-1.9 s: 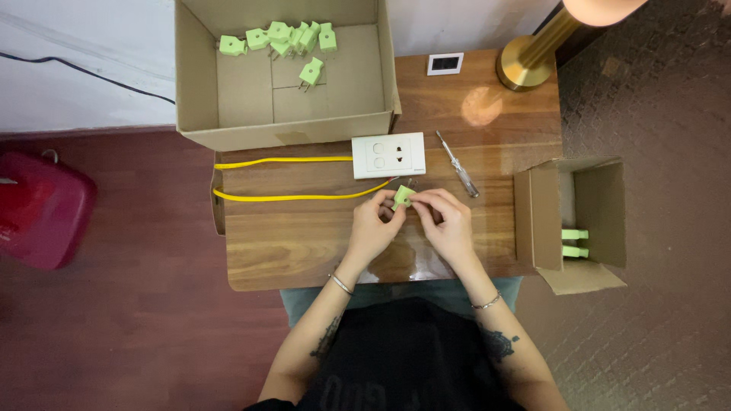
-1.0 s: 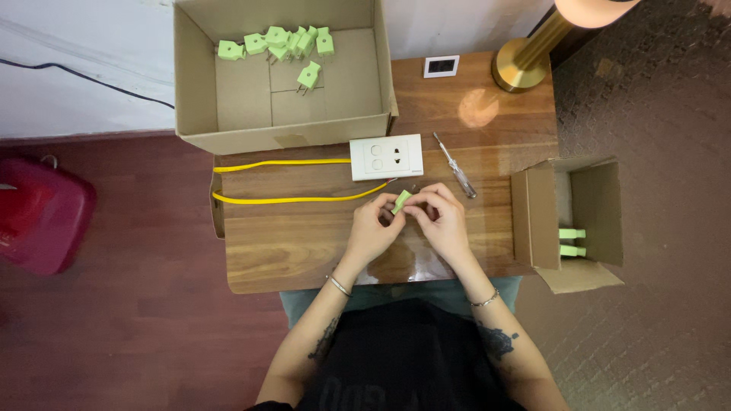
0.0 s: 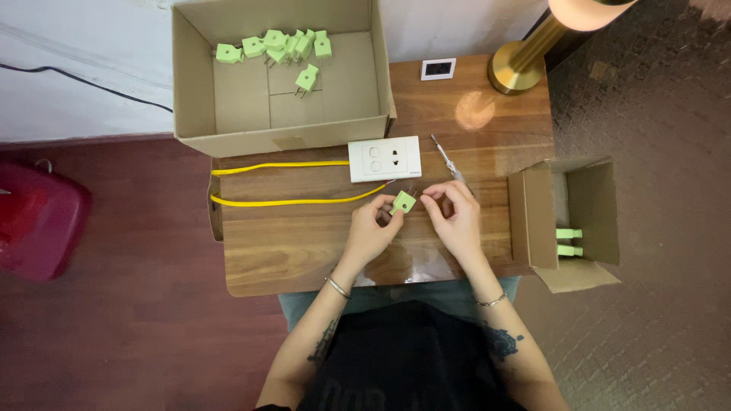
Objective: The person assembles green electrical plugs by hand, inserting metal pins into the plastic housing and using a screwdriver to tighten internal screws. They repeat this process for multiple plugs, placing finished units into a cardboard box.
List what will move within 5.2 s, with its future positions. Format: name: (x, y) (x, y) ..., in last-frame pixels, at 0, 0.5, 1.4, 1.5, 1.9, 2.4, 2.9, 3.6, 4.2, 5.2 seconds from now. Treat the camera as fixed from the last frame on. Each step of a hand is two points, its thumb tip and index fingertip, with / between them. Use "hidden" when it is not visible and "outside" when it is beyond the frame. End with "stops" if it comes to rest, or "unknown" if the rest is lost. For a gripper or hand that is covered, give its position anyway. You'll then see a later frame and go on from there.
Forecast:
clear-handled screwdriver: (452, 168) (452, 168) (462, 202) (460, 212) (435, 222) (435, 220) (435, 215) (434, 216) (432, 209) (431, 210)
right hand: (422, 196)/(425, 193) (409, 203)/(415, 198) (467, 211)/(472, 205) (465, 223)/(467, 215) (444, 235)/(442, 228) (443, 233)/(443, 222) (441, 225)/(442, 205) (438, 225)/(443, 217) (437, 220)/(436, 207) (432, 215)/(436, 196)

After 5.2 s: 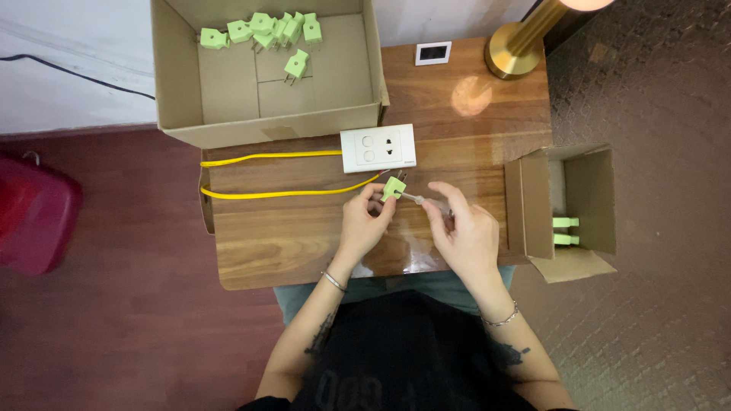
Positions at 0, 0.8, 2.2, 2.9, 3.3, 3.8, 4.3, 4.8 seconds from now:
right hand: (427, 207)/(430, 187) (426, 210)/(425, 202) (430, 215)/(432, 208) (419, 210)/(429, 208) (421, 210)/(433, 212) (427, 219)/(430, 207) (424, 215)/(434, 211) (422, 209)/(442, 213)

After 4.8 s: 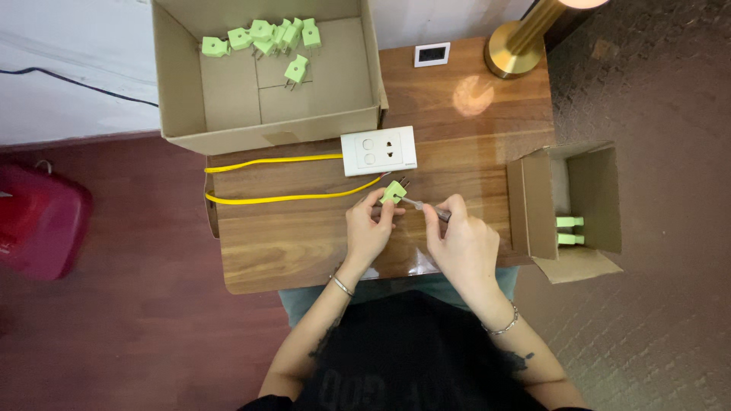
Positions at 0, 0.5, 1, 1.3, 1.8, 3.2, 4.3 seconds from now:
green two-pin plug: (394, 193) (398, 190) (398, 192) (396, 193) (401, 199) (573, 240) hidden
clear-handled screwdriver: (426, 208) (446, 202) (454, 169) (442, 171) (435, 173) stops
left hand: (388, 203)/(393, 191) (392, 201)/(396, 190) (393, 202)/(395, 193) (394, 203)/(393, 194) (401, 201)/(401, 199) (563, 222)/(559, 216) (284, 74)/(285, 60)
right hand: (424, 211)/(443, 215) (453, 200)/(454, 206) (457, 178)/(467, 179) (442, 180)/(453, 180) (449, 178)/(455, 167) (467, 173)/(465, 166) (465, 174)/(461, 169)

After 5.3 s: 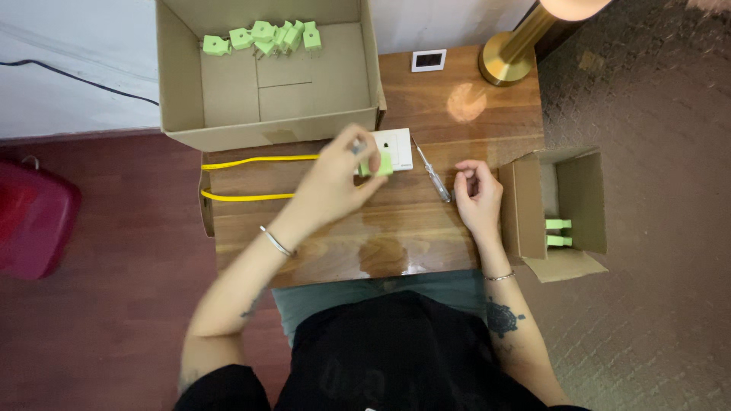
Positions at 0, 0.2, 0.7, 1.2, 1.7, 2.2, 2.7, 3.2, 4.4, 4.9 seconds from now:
clear-handled screwdriver: (433, 172) (433, 172) (433, 172) (433, 172) (445, 174) (435, 187) (425, 182) (421, 183) (409, 196) (408, 194)
green two-pin plug: (378, 164) (386, 190) (401, 201) stops
left hand: (383, 182)/(368, 171) (391, 204)/(373, 199) (410, 212)/(389, 216) (403, 209)/(398, 194) stops
right hand: (461, 175)/(458, 169) (459, 175)/(456, 169) (457, 177)/(454, 170) (433, 183)/(444, 178) (445, 182)/(454, 181) (423, 187)/(430, 183) (414, 183)/(418, 170) (405, 181)/(419, 175) (403, 193)/(396, 192) (399, 205)/(400, 174)

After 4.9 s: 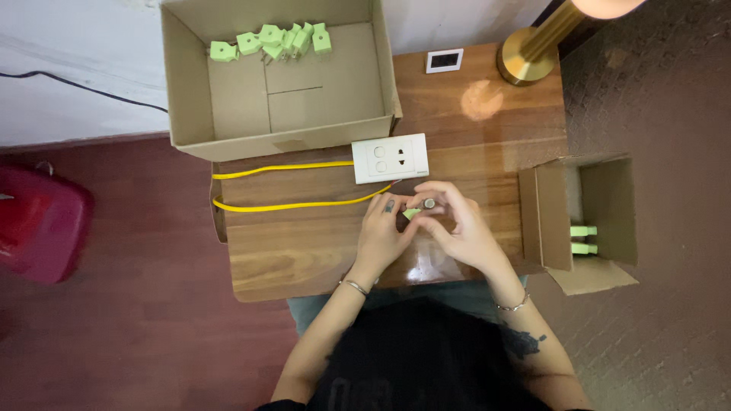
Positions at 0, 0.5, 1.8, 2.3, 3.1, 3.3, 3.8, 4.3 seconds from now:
right hand: (417, 219)/(417, 187) (432, 198)/(414, 187) (426, 204)/(414, 200) (420, 218)/(430, 204) (416, 215)/(418, 201) (428, 205)/(412, 184) (430, 202)/(415, 199) (416, 215)/(420, 200)

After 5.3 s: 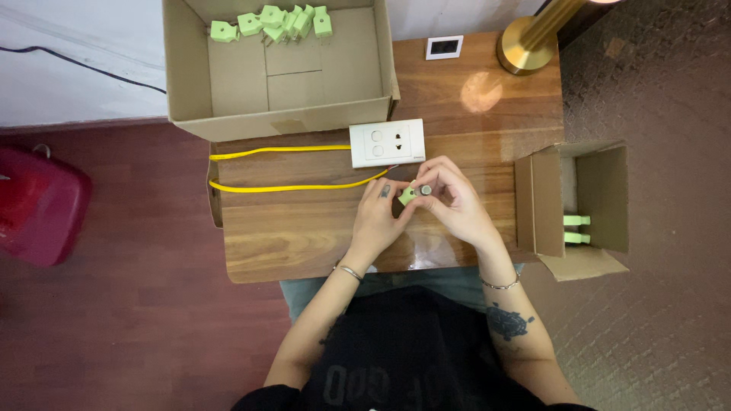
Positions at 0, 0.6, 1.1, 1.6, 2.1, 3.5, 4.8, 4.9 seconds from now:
clear-handled screwdriver: (421, 192) (423, 190) (425, 183) (423, 180) (421, 187) (437, 178) (467, 147) (467, 146)
right hand: (409, 201)/(415, 187) (410, 198)/(418, 182) (410, 195)/(414, 171) (428, 181)/(408, 168) (414, 192)/(413, 182) (423, 188)/(430, 176) (460, 168)/(460, 161) (446, 179)/(443, 170)

